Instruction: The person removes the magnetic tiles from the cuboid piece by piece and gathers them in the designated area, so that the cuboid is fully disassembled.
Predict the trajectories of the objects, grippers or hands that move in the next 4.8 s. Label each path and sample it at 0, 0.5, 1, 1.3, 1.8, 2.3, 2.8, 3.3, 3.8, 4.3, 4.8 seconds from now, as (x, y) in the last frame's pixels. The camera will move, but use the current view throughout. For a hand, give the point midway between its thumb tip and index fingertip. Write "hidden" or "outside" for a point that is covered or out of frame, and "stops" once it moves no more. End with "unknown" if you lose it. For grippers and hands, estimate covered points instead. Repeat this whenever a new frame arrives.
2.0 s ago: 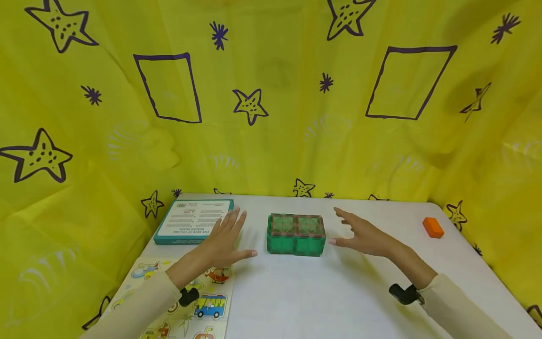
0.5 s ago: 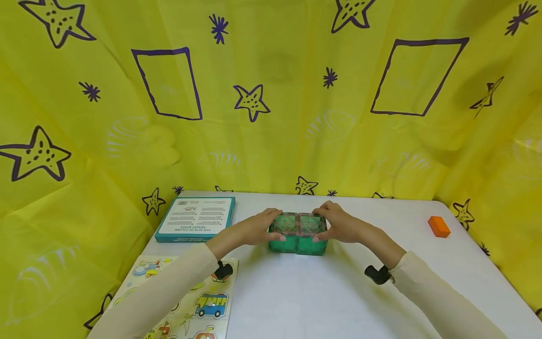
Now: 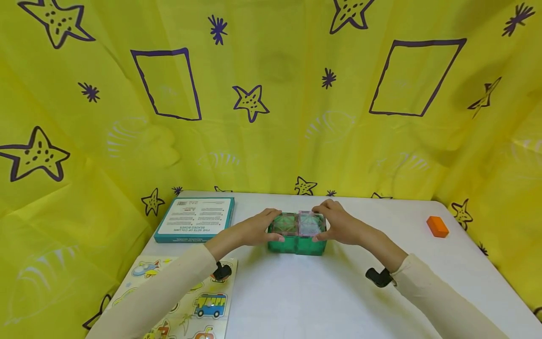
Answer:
pink square magnetic tile: (312, 223) (325, 208) (360, 212) (377, 214) (386, 215) (388, 217) stops
right hand: (317, 226) (330, 212) (365, 214) (384, 213) (392, 218) (395, 223) (391, 220) (341, 220) (326, 228) (335, 226) (338, 237)

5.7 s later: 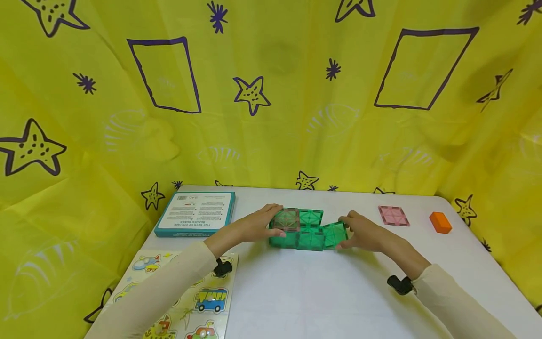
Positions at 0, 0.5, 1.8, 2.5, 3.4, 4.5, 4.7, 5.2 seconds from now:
green square magnetic tile: (335, 234) (334, 231) (361, 214) stops
right hand: (341, 235) (341, 231) (371, 216) (370, 219) (330, 217) (315, 239) (316, 240) (321, 237)

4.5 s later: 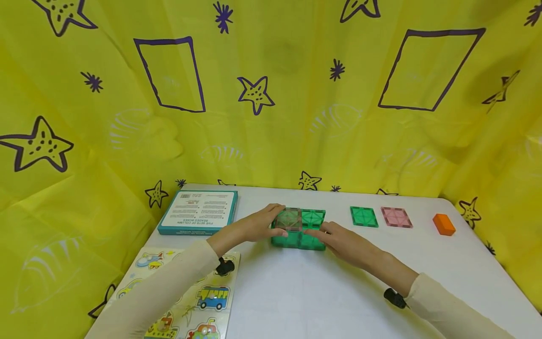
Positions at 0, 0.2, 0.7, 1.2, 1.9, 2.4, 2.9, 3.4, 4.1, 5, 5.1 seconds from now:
green square magnetic tile: (313, 241) (313, 241) (317, 240) (343, 209) (342, 213) (338, 216) stops
right hand: (317, 239) (318, 240) (323, 237) (351, 205) (353, 207) (351, 214) (349, 221) (348, 221) (331, 201) (319, 214) (320, 214)

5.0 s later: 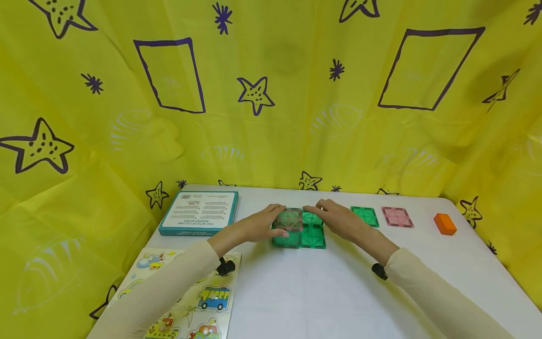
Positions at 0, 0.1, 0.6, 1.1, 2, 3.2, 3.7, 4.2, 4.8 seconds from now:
green square magnetic tile: (313, 218) (313, 218) (313, 218) (317, 206) (378, 219) hidden hidden (416, 249) (416, 249)
right hand: (319, 214) (320, 214) (321, 214) (325, 203) (390, 215) unknown

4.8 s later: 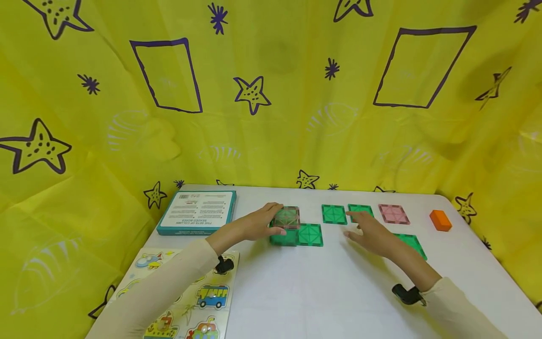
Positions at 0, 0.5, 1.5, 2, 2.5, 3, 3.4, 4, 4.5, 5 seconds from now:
green square magnetic tile: (311, 235) (311, 234) (311, 236) (327, 237) (360, 238) (367, 242) stops
right hand: (349, 225) (314, 234) (312, 234) (328, 237) (361, 239) (372, 248) (372, 251) (342, 218) (300, 209) (292, 217)

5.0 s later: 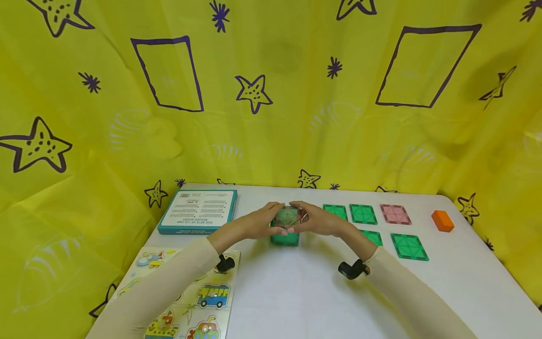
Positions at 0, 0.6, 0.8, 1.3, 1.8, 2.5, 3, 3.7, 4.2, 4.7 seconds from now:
pink square magnetic tile: (288, 218) (288, 217) (291, 215) (325, 214) (336, 236) (333, 237) (333, 239) (334, 236) stops
right hand: (294, 217) (295, 217) (298, 215) (330, 216) (343, 234) (340, 244) (338, 245) (299, 229) (290, 234) (290, 239)

